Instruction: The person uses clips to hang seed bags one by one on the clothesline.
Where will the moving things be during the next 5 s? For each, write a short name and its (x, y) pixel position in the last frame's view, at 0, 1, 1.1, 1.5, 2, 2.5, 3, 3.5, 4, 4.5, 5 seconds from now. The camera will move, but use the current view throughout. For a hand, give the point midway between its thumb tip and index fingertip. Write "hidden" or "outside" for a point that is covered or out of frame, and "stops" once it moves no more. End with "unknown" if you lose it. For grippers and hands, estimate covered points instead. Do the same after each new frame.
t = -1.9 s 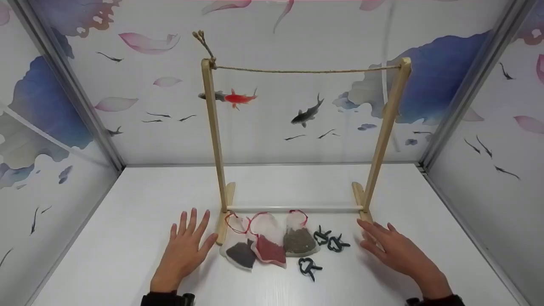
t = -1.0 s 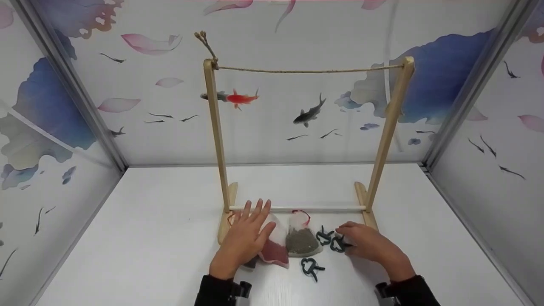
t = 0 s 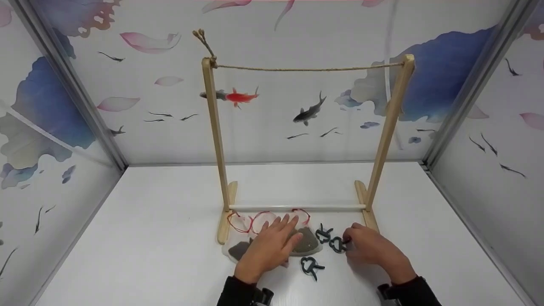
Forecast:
dark green clip: (338, 245) (317, 237) (317, 237) (314, 239) (308, 227) (313, 230) (318, 228) (325, 219) (327, 220) (333, 223) (346, 210)
left hand: (302, 226) (319, 232) (320, 236) (319, 240) (311, 228) (316, 232) (311, 224) (294, 219) (298, 222) (302, 222) (311, 218)
right hand: (350, 248) (328, 238) (327, 238) (325, 240) (323, 230) (325, 229) (328, 227) (336, 222) (338, 222) (343, 226) (356, 214)

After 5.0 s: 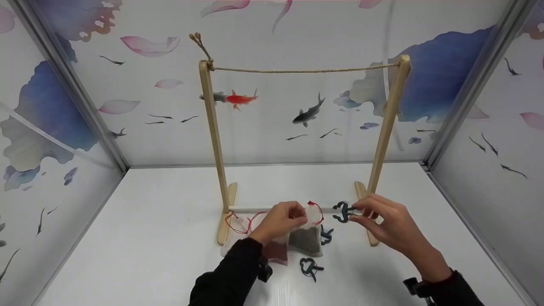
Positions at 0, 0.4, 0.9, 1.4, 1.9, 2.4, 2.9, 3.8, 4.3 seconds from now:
mesh bag of green seeds: (306, 234) (310, 200) (324, 143) (336, 118) (342, 111) (347, 108) (347, 110) (354, 118) (354, 120)
dark green clip: (344, 212) (351, 189) (353, 132) (372, 77) (372, 74) (370, 77) (370, 80) (367, 81) (365, 86)
left hand: (310, 219) (313, 187) (325, 128) (339, 98) (344, 89) (347, 84) (347, 84) (352, 94) (350, 104)
right hand: (354, 215) (362, 193) (368, 141) (388, 84) (388, 76) (387, 76) (383, 79) (374, 77) (368, 92)

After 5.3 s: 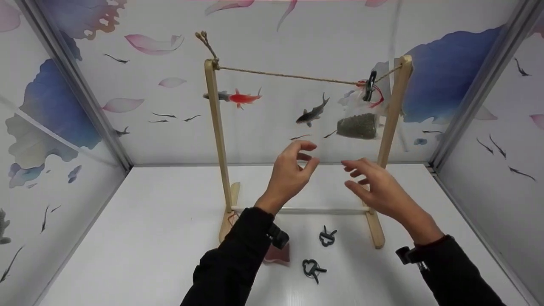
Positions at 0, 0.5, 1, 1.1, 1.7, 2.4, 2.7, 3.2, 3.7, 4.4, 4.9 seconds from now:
dark green clip: (327, 237) (327, 237) (327, 239) (328, 238) (331, 238) (317, 241) (311, 239) (306, 240) (305, 240) (301, 233) (302, 233)
left hand: (320, 154) (320, 208) (317, 240) (315, 242) (312, 241) (314, 242) (315, 240) (313, 241) (313, 242) (310, 236) (311, 236)
right hand: (347, 175) (331, 226) (334, 237) (335, 239) (341, 243) (329, 242) (323, 241) (318, 242) (318, 241) (316, 234) (315, 233)

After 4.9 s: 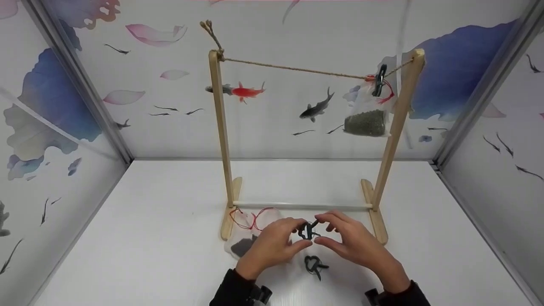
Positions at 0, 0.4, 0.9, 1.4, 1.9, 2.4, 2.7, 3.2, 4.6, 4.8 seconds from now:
mesh bag of red seeds: (267, 219) (267, 219) (267, 219) (267, 219) (276, 237) (277, 236) (277, 235) (277, 236) (288, 218) (290, 217)
dark green clip: (308, 230) (308, 231) (313, 225) (314, 225) (316, 226) (318, 226) (318, 226) (317, 226) (323, 215) (325, 214)
left hand: (314, 233) (314, 232) (300, 222) (273, 217) (267, 227) (270, 233) (271, 232) (271, 227) (281, 209) (281, 209)
right hand: (318, 230) (318, 230) (324, 227) (325, 226) (326, 228) (327, 228) (327, 227) (327, 228) (334, 220) (335, 218)

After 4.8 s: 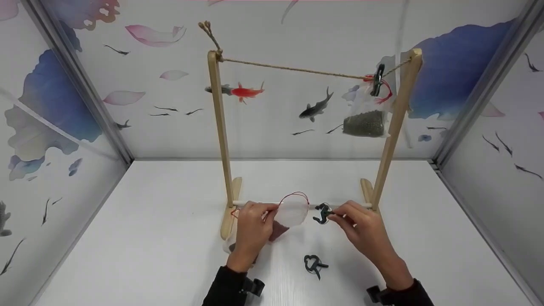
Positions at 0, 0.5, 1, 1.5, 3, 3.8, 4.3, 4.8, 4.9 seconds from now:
mesh bag of red seeds: (287, 217) (291, 204) (307, 152) (315, 117) (317, 105) (328, 120) (319, 122) stops
dark green clip: (324, 213) (330, 202) (347, 128) (350, 66) (332, 81) stops
left hand: (281, 209) (285, 196) (298, 144) (303, 109) (305, 94) (302, 103) (298, 116) (286, 146) (284, 153)
right hand: (334, 218) (343, 208) (363, 136) (369, 63) (345, 75) (343, 79) (347, 94) (357, 131) (356, 141)

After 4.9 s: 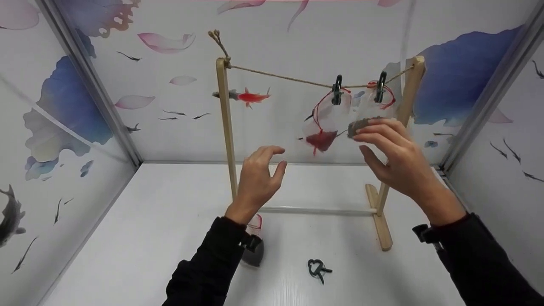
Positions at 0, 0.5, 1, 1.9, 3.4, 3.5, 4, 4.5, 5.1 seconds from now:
left hand: (289, 157) (288, 198) (293, 225) (302, 243) (313, 268) (313, 268) (316, 264) (315, 260) (315, 259)
right hand: (361, 146) (330, 229) (320, 264) (324, 269) (324, 269) (322, 266) (321, 269) (320, 263) (319, 263)

